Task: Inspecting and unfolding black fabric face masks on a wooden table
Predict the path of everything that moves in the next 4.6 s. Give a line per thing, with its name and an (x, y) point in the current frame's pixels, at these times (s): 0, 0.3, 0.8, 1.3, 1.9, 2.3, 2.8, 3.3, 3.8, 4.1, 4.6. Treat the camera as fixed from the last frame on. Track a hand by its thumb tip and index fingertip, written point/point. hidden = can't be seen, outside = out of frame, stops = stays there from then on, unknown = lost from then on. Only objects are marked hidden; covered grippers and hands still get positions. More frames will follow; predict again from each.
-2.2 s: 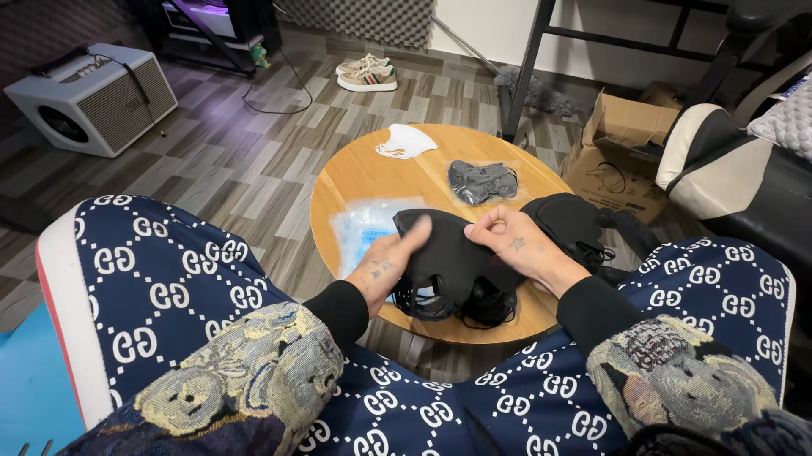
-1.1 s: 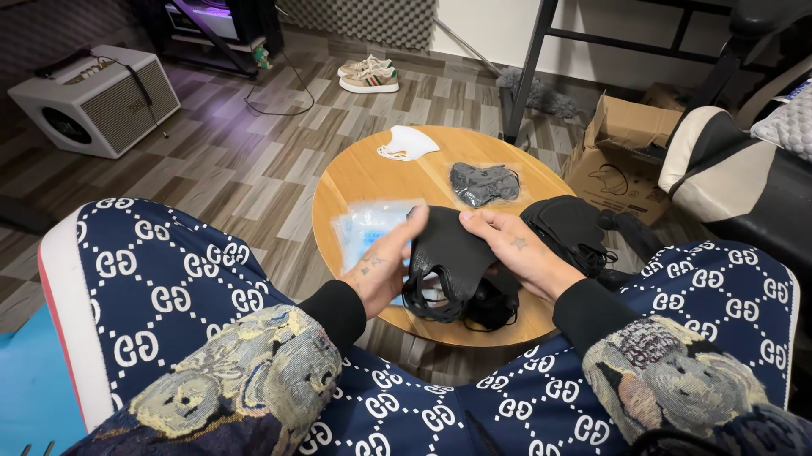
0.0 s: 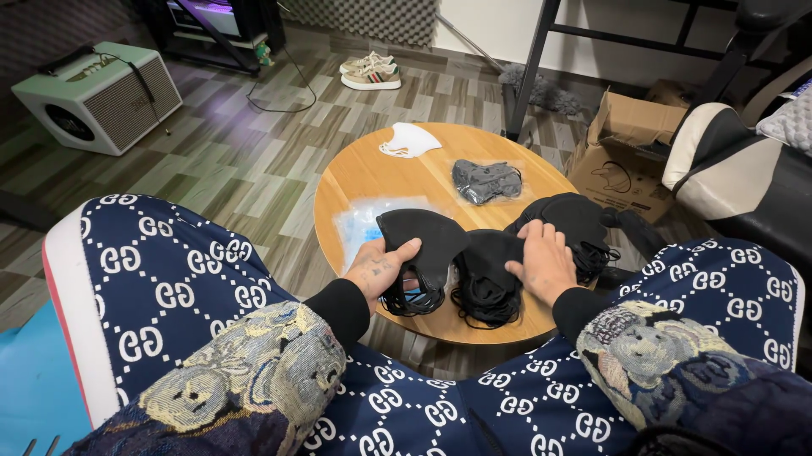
stack of black face masks: (420, 247) (421, 246) (420, 239) (435, 258) (446, 254) (443, 256) (457, 265) (470, 246) (476, 247) (484, 243) (491, 230)
clear plastic bag: (363, 228) (363, 228) (363, 228) (363, 228) (363, 228) (363, 228) (363, 228) (363, 228) (399, 255) (403, 256) (423, 271)
black face mask: (488, 257) (498, 245) (474, 278) (453, 253) hidden hidden hidden hidden hidden hidden hidden
left hand: (423, 239)/(422, 249) (421, 237)/(419, 246) (434, 241)/(429, 249) (443, 228)/(443, 243) (436, 216)/(435, 230) (410, 207)/(425, 207) (437, 239)/(430, 233) (381, 245)/(352, 246) (372, 268)/(359, 260) (381, 246)/(374, 226) (408, 233)/(403, 222)
right hand: (509, 265)/(524, 237) (520, 232)/(519, 223) (492, 252)/(481, 262) (470, 239)/(477, 229) (466, 225)/(459, 238) (462, 225)/(450, 245) (462, 219)/(461, 227) (477, 234)/(479, 238) (477, 234)/(487, 238) (487, 234)/(489, 234) (493, 223)/(495, 218)

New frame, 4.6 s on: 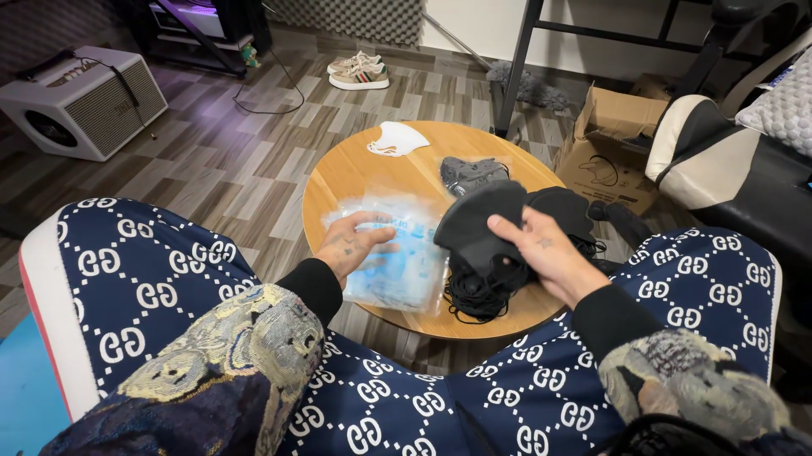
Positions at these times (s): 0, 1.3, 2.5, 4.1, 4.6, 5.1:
stack of black face masks: (480, 225) (445, 270) (413, 206) hidden hidden hidden
clear plastic bag: (397, 260) (438, 273) (398, 192) hidden hidden hidden
left hand: (398, 231)/(392, 220) (449, 233)/(442, 216) (412, 193)/(396, 194) (458, 254)/(455, 249) (458, 257)/(455, 252) (450, 258)/(446, 254)
right hand: (481, 219)/(483, 214) (454, 246)/(444, 239) (525, 219)/(509, 220) unknown

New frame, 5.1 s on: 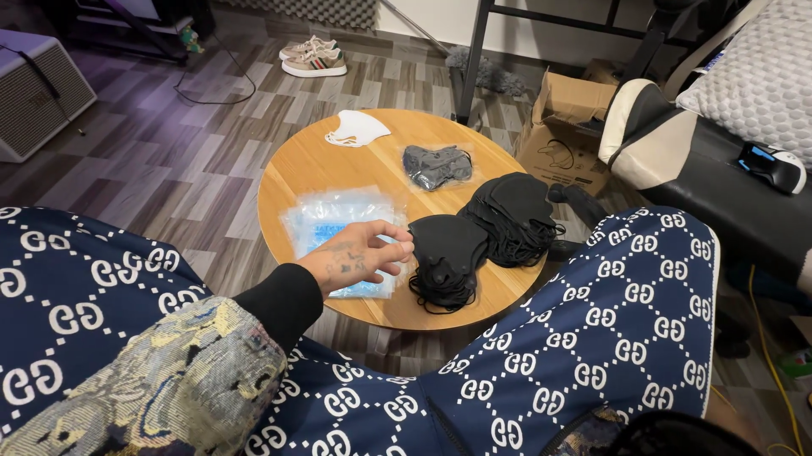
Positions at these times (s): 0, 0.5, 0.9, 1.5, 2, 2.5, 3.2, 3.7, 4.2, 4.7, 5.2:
stack of black face masks: hidden hidden hidden (447, 241) (464, 226) (405, 261) (393, 266) (391, 264) (379, 250) (394, 249) (406, 240)
black face mask: hidden hidden hidden hidden hidden hidden (448, 244) (452, 237) (447, 260) (404, 247) hidden
left hand: (411, 248)/(408, 244) (392, 246)/(393, 246) (380, 250)/(386, 254) (382, 255)/(387, 259) (385, 249)/(389, 251) (408, 232)/(407, 237) (389, 246)/(390, 251) (380, 237)/(381, 240) (373, 224)/(376, 234) (378, 192)/(391, 226) (358, 196)/(370, 188)
right hand: (758, 328)/(765, 344) (493, 194)/(491, 177) (454, 248)/(458, 206) (465, 220)/(469, 213) (475, 209)/(475, 204) (419, 232)/(414, 226) (466, 258)/(469, 214) (471, 227)/(475, 215) (455, 221)/(442, 226) (423, 228)/(430, 224) (430, 218)/(418, 221)

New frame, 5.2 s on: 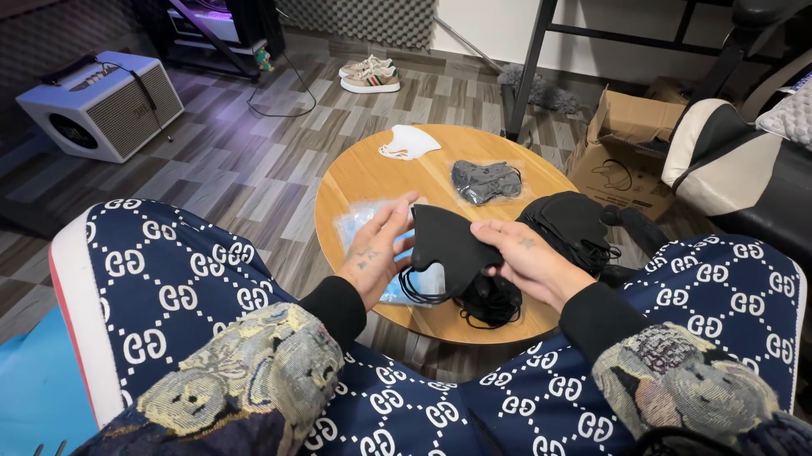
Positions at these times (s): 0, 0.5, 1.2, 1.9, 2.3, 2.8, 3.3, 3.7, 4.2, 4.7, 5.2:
stack of black face masks: (448, 250) (445, 256) (420, 255) (420, 256) (420, 252) (415, 243) (436, 261) (444, 257) (447, 254) (436, 251) (421, 251)
black face mask: hidden hidden (485, 257) (490, 250) (508, 237) (468, 294) (449, 257) hidden hidden hidden hidden
left hand: (407, 205)/(417, 199) (430, 212)/(433, 232) (416, 238)/(412, 249) (413, 242)/(410, 249) (419, 235)/(418, 246) (421, 235)/(424, 248) (427, 223)/(442, 245) (432, 216)/(431, 239) (411, 207)/(420, 205) (441, 240)/(437, 254) (424, 240)/(413, 250)
right hand: (472, 231)/(461, 233) (464, 228)/(454, 235) (501, 261)/(506, 235) (511, 241)/(514, 233) (528, 211)/(527, 208) (475, 258)/(469, 269) (452, 236)/(456, 227) (459, 228)/(455, 227) (462, 228)/(450, 236) (454, 221)/(447, 226) (498, 260)/(505, 234)

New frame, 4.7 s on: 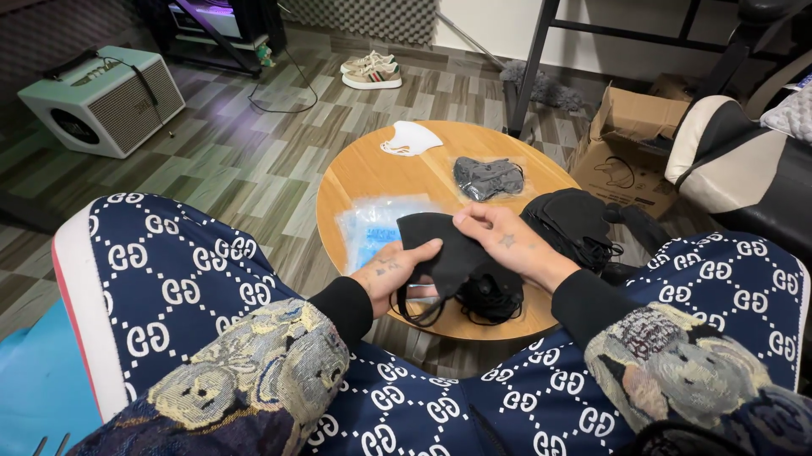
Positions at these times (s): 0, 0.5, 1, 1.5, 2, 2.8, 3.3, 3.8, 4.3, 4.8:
stack of black face masks: (439, 250) (424, 249) (426, 249) (424, 245) (421, 240) (443, 249) (448, 249) (451, 253) (421, 247) (422, 248)
black face mask: hidden (485, 255) (485, 255) (510, 245) (448, 265) (451, 249) hidden hidden hidden hidden
left hand: (444, 238)/(440, 252) (427, 238)/(415, 248) (425, 239)/(412, 248) (423, 235)/(415, 247) (445, 237)/(443, 252) (434, 218)/(437, 243) (411, 206)/(422, 202) (451, 231)/(452, 251) (418, 233)/(415, 244) (418, 235)/(414, 245)
right hand: (457, 219)/(450, 224) (500, 258)/(508, 232) (505, 258)/(515, 236) (526, 220)/(524, 223) (461, 239)/(455, 239) (462, 222)/(467, 218) (468, 224)/(455, 234) (461, 221)/(451, 228) (501, 257)/(510, 229) (508, 268)/(522, 233)

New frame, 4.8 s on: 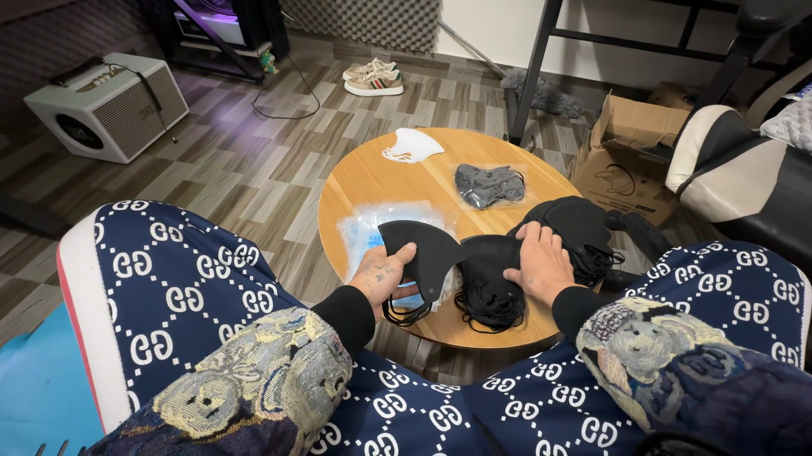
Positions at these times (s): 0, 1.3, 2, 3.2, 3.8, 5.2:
stack of black face masks: (422, 253) (433, 260) (448, 261) (449, 264) (432, 263) (423, 254)
black face mask: (490, 262) (449, 259) hidden hidden hidden hidden
black face mask: hidden hidden hidden hidden (491, 264) (450, 268)
left hand: (418, 241)/(414, 251) (448, 245)/(449, 258) (439, 232)/(447, 255) (454, 249)/(454, 264) (432, 253)/(425, 261) (444, 249)/(436, 261)
right hand: (508, 274)/(522, 239) (468, 239)/(469, 234) (467, 232)/(464, 235) (459, 234)/(452, 237) (507, 265)/(516, 239) (466, 246)/(464, 240)

